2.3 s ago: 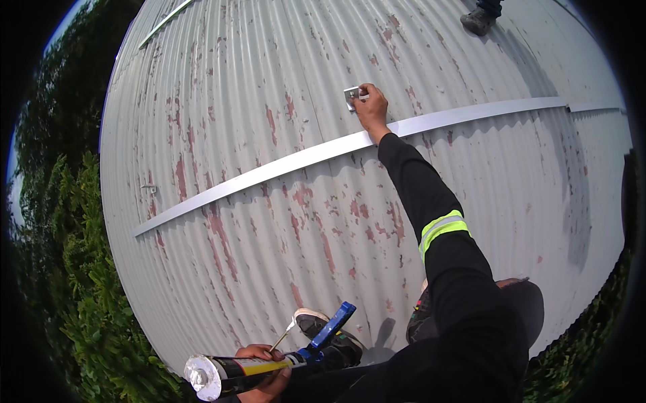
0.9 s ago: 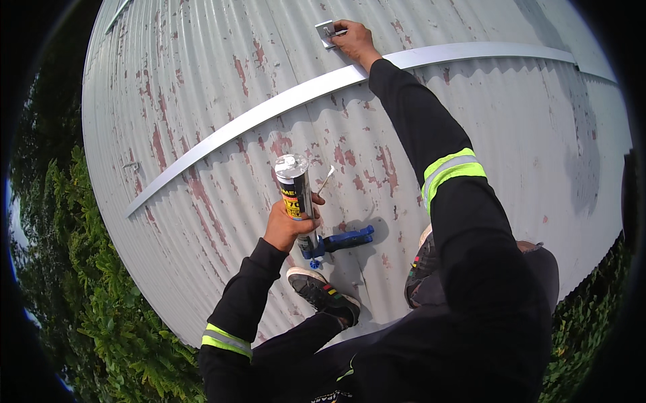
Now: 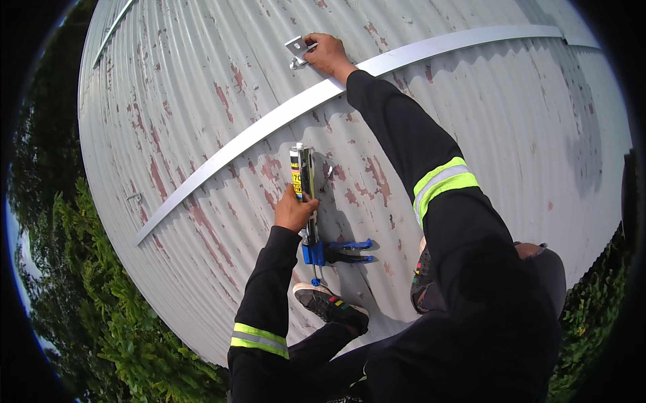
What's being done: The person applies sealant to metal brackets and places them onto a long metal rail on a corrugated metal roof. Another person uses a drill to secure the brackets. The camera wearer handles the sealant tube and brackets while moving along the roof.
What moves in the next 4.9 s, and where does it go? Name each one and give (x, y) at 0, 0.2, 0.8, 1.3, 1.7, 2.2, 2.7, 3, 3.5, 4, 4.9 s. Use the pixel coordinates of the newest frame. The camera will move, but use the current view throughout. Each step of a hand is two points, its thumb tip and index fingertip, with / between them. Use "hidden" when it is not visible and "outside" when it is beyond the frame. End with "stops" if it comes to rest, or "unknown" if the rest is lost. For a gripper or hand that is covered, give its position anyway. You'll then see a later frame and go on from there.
short silver bolt: (294, 64) (294, 64) (294, 69) (289, 68) (283, 70) (276, 158) (285, 181) (239, 172) (212, 196) (216, 198) (216, 213)
small metal washer: hidden hidden hidden hidden (292, 69) (276, 87) (251, 118) (229, 148) (198, 193) (203, 196) (209, 211)
left hand: (313, 202)/(302, 196) (309, 201)/(293, 198) (296, 72)/(289, 59) (294, 72)/(290, 58) (286, 71)/(284, 64) (276, 160)/(276, 157) (285, 188)/(284, 178) (240, 181)/(236, 172) (216, 209)/(200, 197) (220, 210)/(203, 202) (220, 220)/(206, 210)
right hand: (304, 54)/(303, 43) (313, 44)/(310, 38) (318, 43)/(310, 36) (319, 41)/(312, 36) (319, 43)/(311, 36) (289, 77)/(288, 75) (288, 72)/(290, 72) (236, 143)/(232, 140) (217, 187)/(203, 183) (218, 191)/(210, 188) (220, 200)/(210, 196)

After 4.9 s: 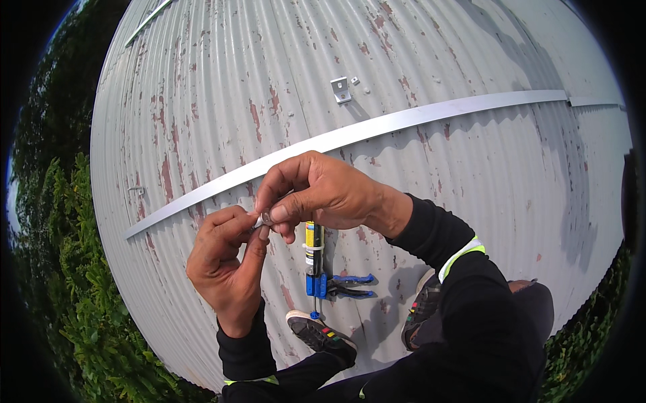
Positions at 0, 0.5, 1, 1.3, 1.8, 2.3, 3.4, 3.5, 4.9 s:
short silver bolt: (258, 223) (264, 217) (260, 210) (301, 158) (347, 99) (344, 93) (344, 88) stops
small aluminium rail nut: (355, 81) (355, 81) (356, 81) (357, 82) (348, 78) (336, 80) hidden hidden hidden
left hand: (262, 231)/(251, 218) (266, 226)/(259, 214) (267, 222)/(253, 203) (301, 163)/(298, 154) (347, 100)/(344, 100) (345, 91)/(341, 93) (342, 87)/(337, 89) stops
right hand: (278, 210)/(264, 205) (282, 211)/(266, 207) (343, 99)/(330, 94) (363, 83)/(351, 78) (355, 79)/(350, 79) (337, 77)/(329, 79) (346, 84)/(340, 79) stops

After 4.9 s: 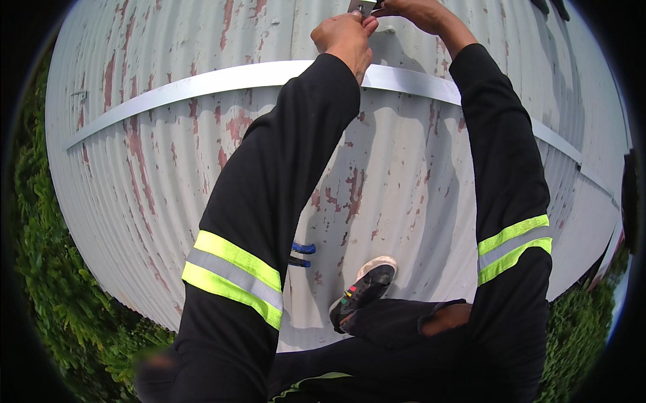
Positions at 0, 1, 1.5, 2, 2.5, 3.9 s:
right hand: (375, 11)/outside (372, 13)/(357, 2) (369, 12)/(356, 0) (358, 10)/(358, 4) (364, 9)/(357, 4) (364, 1)/outside

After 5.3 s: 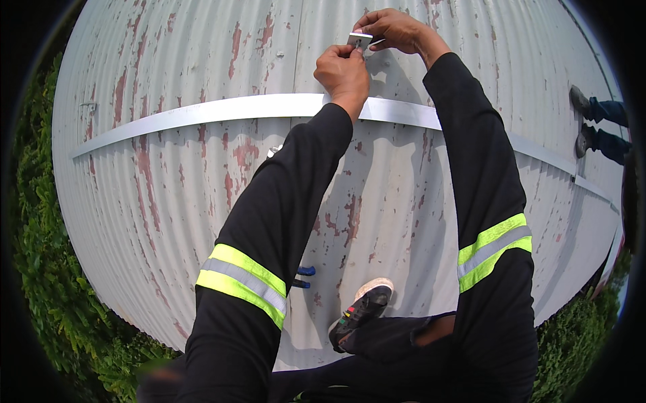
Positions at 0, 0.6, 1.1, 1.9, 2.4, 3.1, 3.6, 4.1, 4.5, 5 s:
left hand: (358, 49)/(355, 53) (358, 46)/(357, 52) (360, 49)/(355, 53) (360, 50)/(355, 53) (358, 50)/(353, 53) (360, 53)/(355, 53) (355, 51)/(348, 49) (349, 47)/(348, 30) (362, 35)/(364, 36) (372, 33)/(374, 34)
right hand: (358, 30)/(355, 34) (358, 29)/(358, 34) (359, 29)/(359, 33) (350, 31)/(355, 30) (361, 35)/(355, 36) (370, 41)/(357, 32) (357, 48)/(355, 36) (355, 46)/(353, 36) (363, 47)/(366, 36) (370, 47)/(383, 36)

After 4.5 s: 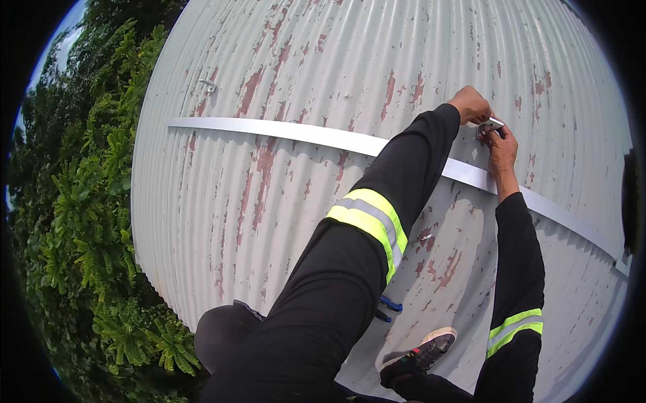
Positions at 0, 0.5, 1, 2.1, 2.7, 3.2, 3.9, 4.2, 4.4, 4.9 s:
small aluminium rail nut: hidden (493, 115) (469, 99) (485, 107) hidden hidden hidden hidden hidden hidden
left hand: (487, 115)/(488, 115) (491, 113)/(492, 113) (464, 93)/(473, 92) (482, 102)/(483, 103) (481, 108)/(486, 111) (478, 101)/(479, 102) (477, 102)/(481, 103) (475, 104)/(484, 101) (477, 102)/(483, 102) (474, 98)/(478, 99)
right hand: (486, 125)/(488, 115) (491, 127)/(500, 118) (486, 126)/(491, 126) stops

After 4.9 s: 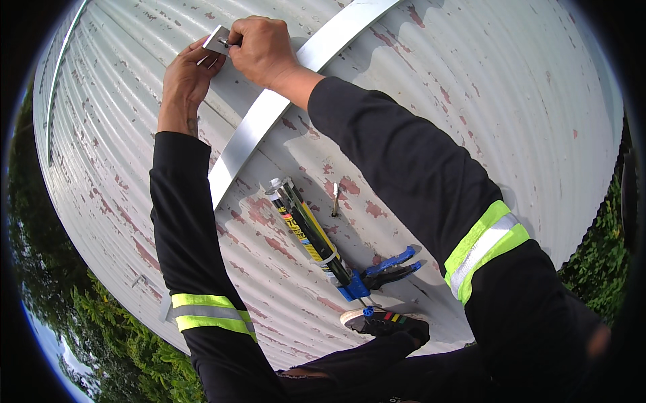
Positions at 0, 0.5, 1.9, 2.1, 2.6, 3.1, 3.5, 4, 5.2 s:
left hand: (205, 44)/(212, 36) (205, 43)/(211, 36) (206, 44)/(213, 37) (206, 43)/(214, 36) (208, 43)/(216, 36) (207, 42)/(215, 34) (205, 47)/(213, 39) (203, 47)/(209, 42) (252, 218)/(245, 214)
right hand: (232, 45)/(233, 42) (232, 46)/(233, 41) (233, 45)/(239, 41) (229, 46)/(240, 44) (230, 51)/(243, 50) (235, 49)/(243, 45) (238, 51)/(243, 47) (236, 48)/(241, 48) (353, 221)/(333, 216)

